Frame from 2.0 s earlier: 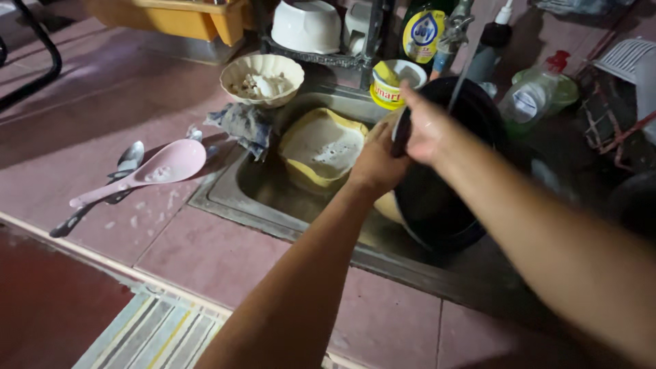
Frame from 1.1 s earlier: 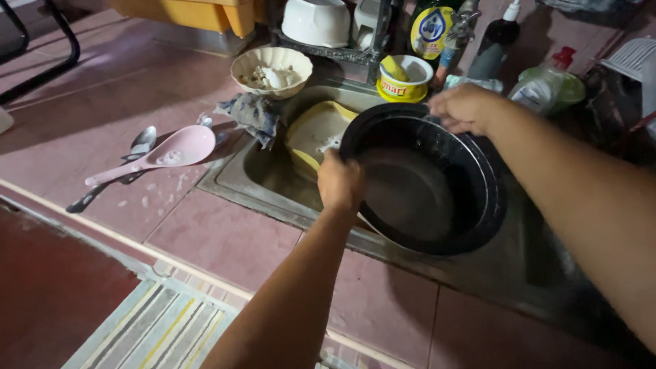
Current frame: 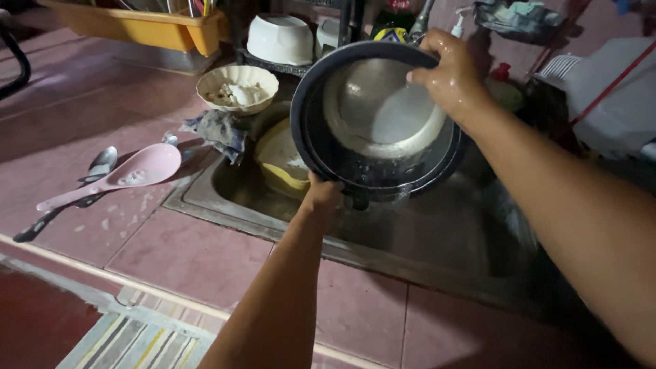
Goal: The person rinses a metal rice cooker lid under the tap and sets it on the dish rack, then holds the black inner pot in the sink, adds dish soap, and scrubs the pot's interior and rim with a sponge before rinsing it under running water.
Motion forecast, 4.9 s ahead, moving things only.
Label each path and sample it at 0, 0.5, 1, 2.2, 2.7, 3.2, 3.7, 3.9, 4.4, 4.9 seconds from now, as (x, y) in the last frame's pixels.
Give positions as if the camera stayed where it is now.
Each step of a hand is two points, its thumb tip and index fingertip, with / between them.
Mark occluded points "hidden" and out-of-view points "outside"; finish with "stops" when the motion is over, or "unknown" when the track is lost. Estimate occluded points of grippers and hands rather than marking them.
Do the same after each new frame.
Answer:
black and gold rice cooker pot: (379, 121) (368, 116) (395, 115) (430, 126) (438, 120) (420, 121) (389, 116) (376, 119) (360, 128) (365, 111)
left hand: (342, 179)/(321, 155) (337, 175)/(317, 161) (366, 181)/(356, 166) (393, 174)/(387, 155) (398, 179)/(394, 165) (355, 158)/(325, 126) (322, 157)/(301, 164) (302, 131)/(295, 141) (304, 124)/(300, 129) (306, 118)/(303, 127)
right hand: (407, 78)/(418, 58) (398, 88)/(408, 79) (448, 80)/(457, 67) (475, 78)/(494, 39) (485, 74)/(498, 54) (478, 87)/(492, 67) (443, 74)/(447, 53) (439, 87)/(452, 55) (390, 178)/(389, 183) (375, 174)/(383, 185)

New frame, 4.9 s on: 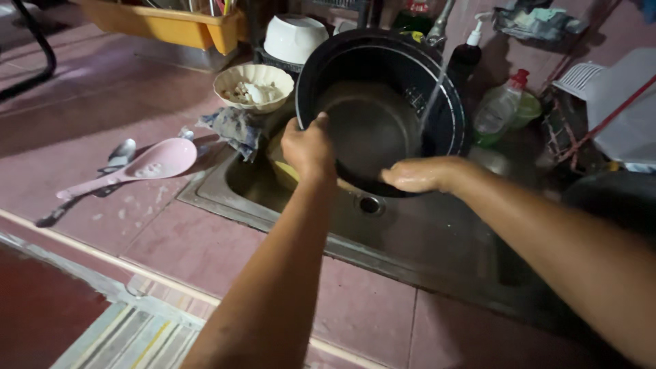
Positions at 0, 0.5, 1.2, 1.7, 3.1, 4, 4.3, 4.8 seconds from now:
black and gold rice cooker pot: (379, 113) (368, 127) (336, 119) (324, 114) (418, 145) (413, 162) (412, 163) (397, 156)
clear green dish soap bottle with red cap: (500, 109) (500, 109) (500, 109) (500, 109) (500, 109) (500, 109) (506, 101) (496, 72)
left hand: (322, 117)/(318, 125) (314, 122)/(307, 123) (310, 89)/(303, 93) (294, 100)/(286, 98) (368, 135)/(362, 133) (360, 160)/(352, 154) (355, 158)/(351, 154) (332, 157)/(330, 153)
right hand: (386, 176)/(394, 187) (415, 97)/(413, 87) (429, 84)/(427, 57) (398, 89)/(402, 87) (478, 119)/(477, 94) (485, 129)/(481, 113) (484, 122)/(485, 105) (476, 97)/(477, 87)

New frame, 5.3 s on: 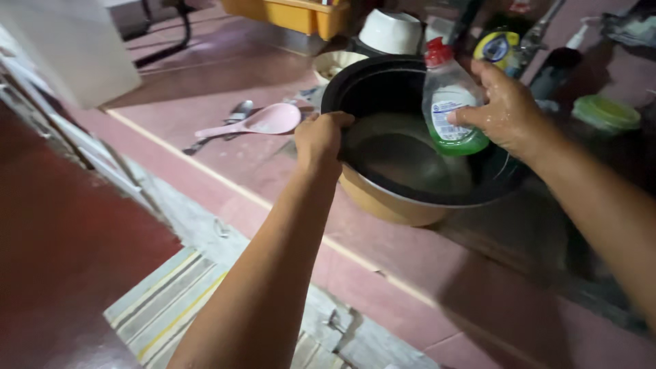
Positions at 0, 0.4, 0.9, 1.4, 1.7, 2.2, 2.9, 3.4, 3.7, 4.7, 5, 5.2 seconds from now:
black and gold rice cooker pot: (412, 141) (355, 149) (345, 155) (345, 155) (345, 155) (335, 151) (343, 128) (341, 127) (345, 133) (455, 127) (480, 143) (485, 150)
clear green dish soap bottle with red cap: (451, 103) (353, 120) (317, 103) (339, 94) (366, 84) (354, 46) (347, 48) (361, 57) (393, 80) (621, 104) (623, 114) (620, 118)
left hand: (347, 118)/(346, 113) (283, 117)/(278, 123) (336, 69)/(342, 70) (331, 55)/(342, 70) (268, 78)/(247, 60) (279, 119)/(280, 108) (284, 123)/(281, 108) (285, 123)/(280, 108) (290, 121)/(289, 107) (387, 117)/(378, 101) (415, 131)/(402, 115) (420, 135)/(408, 120)
right hand: (450, 119)/(465, 61) (388, 133)/(383, 87) (391, 117)/(372, 74) (406, 114)/(394, 75) (437, 97)/(416, 65) (434, 38)/(426, 32) (447, 31)/(433, 34) (458, 58)/(444, 35) (458, 91)/(473, 43) (578, 89)/(592, 51) (583, 112)/(639, 59) (575, 115)/(614, 60)

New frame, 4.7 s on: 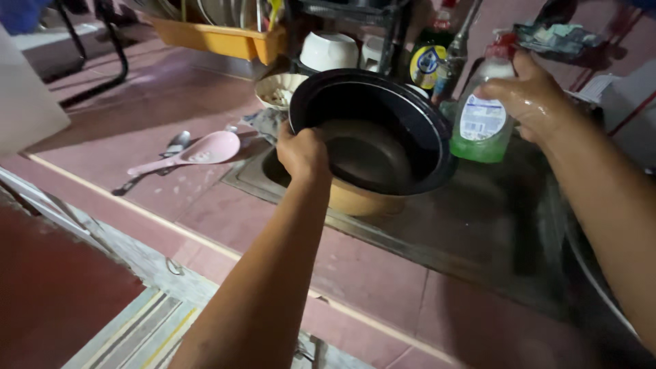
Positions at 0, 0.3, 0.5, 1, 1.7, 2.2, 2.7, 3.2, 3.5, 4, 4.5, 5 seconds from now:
black and gold rice cooker pot: (371, 138) (397, 152) (404, 158) (402, 148) (419, 135) (424, 156) (428, 185) (421, 185) (418, 186) (420, 187) (417, 185) (421, 192)
clear green dish soap bottle with red cap: (485, 108) (506, 114) (506, 118) (510, 116) (507, 112) (512, 100) stops
pale blue-grey scouring pad: (455, 109) (455, 109) (455, 109) (455, 109) (455, 109) (455, 109) (455, 109) (455, 109) (455, 109) (446, 118) (448, 106) (472, 89)
left hand: (313, 134)/(304, 120) (343, 145)/(331, 131) (350, 148)/(338, 135) (349, 139)/(340, 128) (366, 125)/(358, 114) (370, 142)/(362, 133) (376, 167)/(368, 157) (366, 160)/(363, 162) (362, 159)/(360, 160) (362, 161)/(358, 160) (360, 159)/(356, 159) (366, 167)/(349, 167)
right hand: (478, 93)/(485, 58) (493, 112)/(530, 61) (488, 115)/(511, 64) (492, 115)/(514, 70) (498, 127)/(522, 105) (484, 99)/(498, 108) (457, 114)/(482, 103) (452, 133)/(459, 131) (449, 133)/(454, 129) (447, 136)/(457, 132) (444, 124)/(450, 118) (470, 96)/(469, 99)

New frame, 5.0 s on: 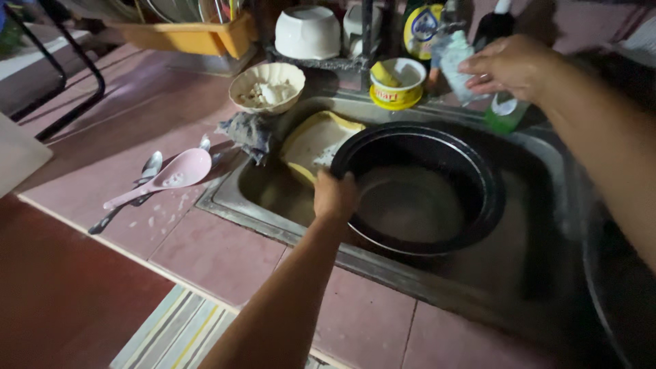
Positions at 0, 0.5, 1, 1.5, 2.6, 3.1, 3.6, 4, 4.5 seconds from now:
pale blue-grey scouring pad: (460, 68) (396, 96) (434, 76) (536, 24) outside outside outside hidden hidden
left hand: (348, 170)/(330, 170) (417, 129)/(412, 127) (445, 92)/(450, 98) (477, 52)/(481, 67) (440, 71)/(440, 61) (397, 102)/(389, 93) (346, 142)/(341, 131) (342, 153)/(338, 140) (335, 145)/(332, 130)
right hand: (465, 66)/(466, 69) (434, 75)/(420, 84) (461, 108)/(452, 96) (554, 37)/(557, 26) outside outside (422, 68)/(401, 91) (409, 86)/(388, 106) (387, 82)/(388, 83)

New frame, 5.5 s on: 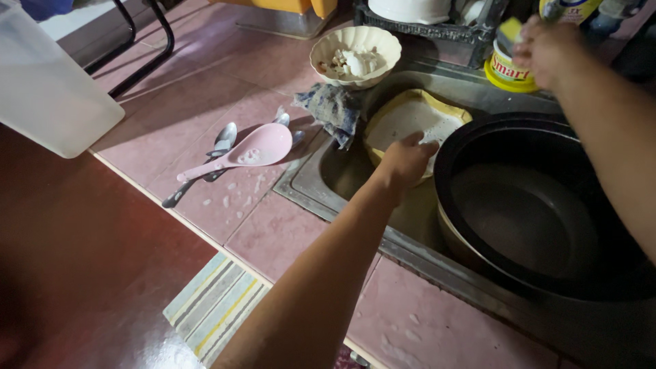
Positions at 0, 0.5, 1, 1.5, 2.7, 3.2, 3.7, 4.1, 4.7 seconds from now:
black and gold rice cooker pot: (543, 205) (547, 209) (593, 179) (415, 228) (317, 226) (326, 213) (354, 212) (383, 209) (441, 205)
yellow sponge: (511, 34) (543, 91) (524, 167) (436, 148) hidden hidden hidden (528, 212) (532, 199)
left hand: (434, 144)/(422, 136) (466, 181)/(446, 172) (464, 172)/(457, 163) (302, 188)/(309, 180) (257, 205)/(266, 190) (264, 197)/(270, 178) (283, 191)/(289, 177) (298, 177)/(306, 172) (339, 174)/(347, 181)
right hand: (529, 20)/(524, 26) (596, 79)/(581, 84) (536, 189)/(524, 182) (408, 192)/(416, 160) (373, 203)/(376, 197) (350, 190)/(348, 178) (392, 160)/(398, 148) (447, 241)/(464, 234) (479, 242)/(503, 240)

